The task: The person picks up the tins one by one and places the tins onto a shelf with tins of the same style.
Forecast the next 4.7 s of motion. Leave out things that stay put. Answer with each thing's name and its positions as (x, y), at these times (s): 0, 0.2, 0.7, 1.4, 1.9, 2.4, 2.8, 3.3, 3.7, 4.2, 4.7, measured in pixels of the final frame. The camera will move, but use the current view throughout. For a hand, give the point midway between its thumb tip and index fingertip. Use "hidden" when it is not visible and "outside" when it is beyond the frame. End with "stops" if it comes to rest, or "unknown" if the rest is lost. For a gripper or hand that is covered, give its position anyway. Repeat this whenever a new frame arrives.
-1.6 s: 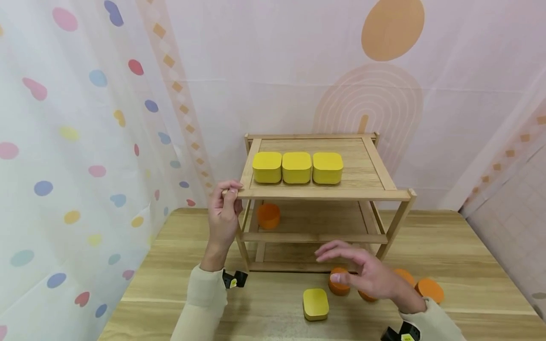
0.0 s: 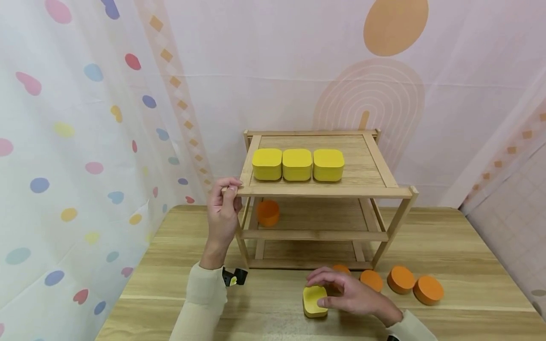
right hand: (300, 290) (300, 293) (298, 303) (299, 304) (299, 305) (299, 303) (298, 302) (298, 300) (296, 301) (297, 294) (300, 289)

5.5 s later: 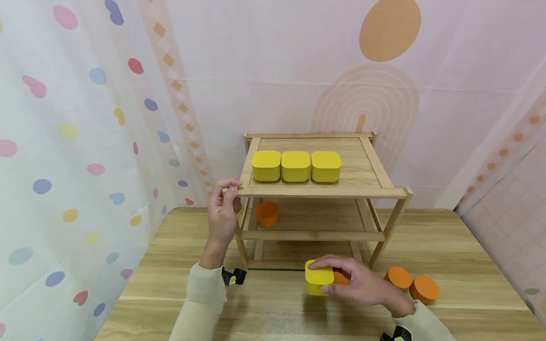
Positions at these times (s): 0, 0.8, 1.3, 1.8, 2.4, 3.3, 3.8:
yellow square tin: (319, 278) (324, 264) (328, 256) (332, 246) (342, 229) (358, 195) (362, 179)
right hand: (303, 275) (309, 262) (311, 254) (317, 247) (328, 231) (345, 196) (348, 180)

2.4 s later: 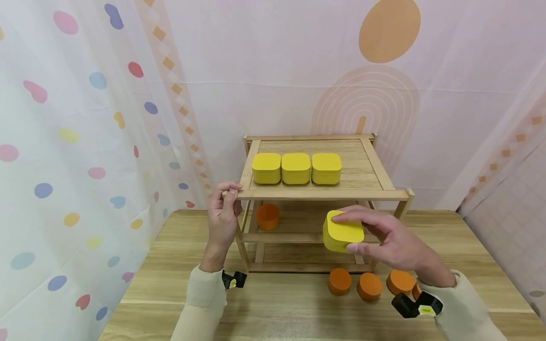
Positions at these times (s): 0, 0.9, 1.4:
yellow square tin: (343, 231) (358, 196) (363, 181)
right hand: (329, 234) (346, 198) (349, 182)

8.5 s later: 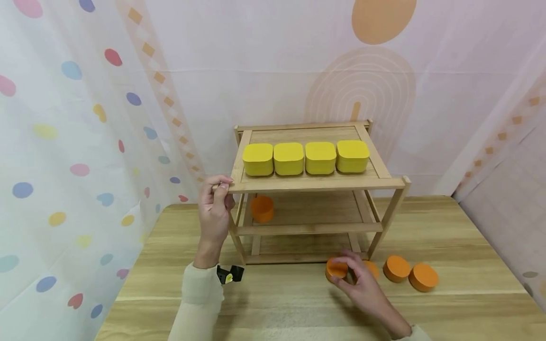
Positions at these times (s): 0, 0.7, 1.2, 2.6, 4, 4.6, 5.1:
orange round tin: (336, 270) (336, 271) (335, 272) (335, 273) (332, 272) (328, 269) (326, 258)
right hand: (317, 270) (311, 273) (311, 277) (315, 274) (312, 274) (307, 268) (306, 258)

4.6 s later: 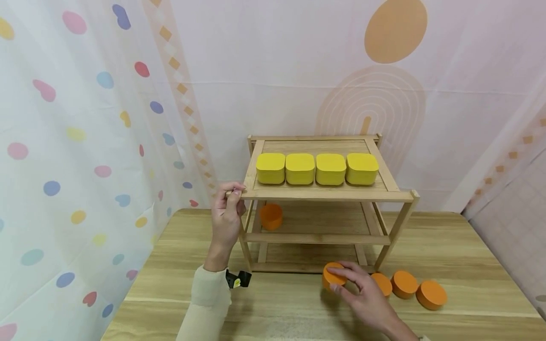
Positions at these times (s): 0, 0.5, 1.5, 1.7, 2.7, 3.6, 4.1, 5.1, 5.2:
orange round tin: (334, 277) (333, 265) (319, 238) (314, 235) (301, 221) (296, 218) stops
right hand: (314, 276) (313, 265) (302, 242) (298, 239) (284, 224) (281, 223) stops

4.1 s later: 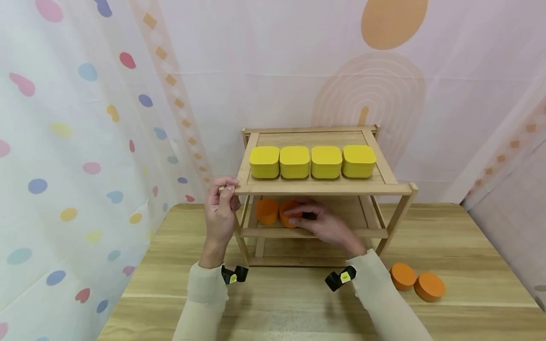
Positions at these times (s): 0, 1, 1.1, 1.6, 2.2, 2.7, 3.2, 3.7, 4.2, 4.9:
right hand: (276, 219) (275, 218) (275, 219) (275, 217) (277, 215) (288, 227) (313, 238) (343, 257) (353, 271) (351, 277)

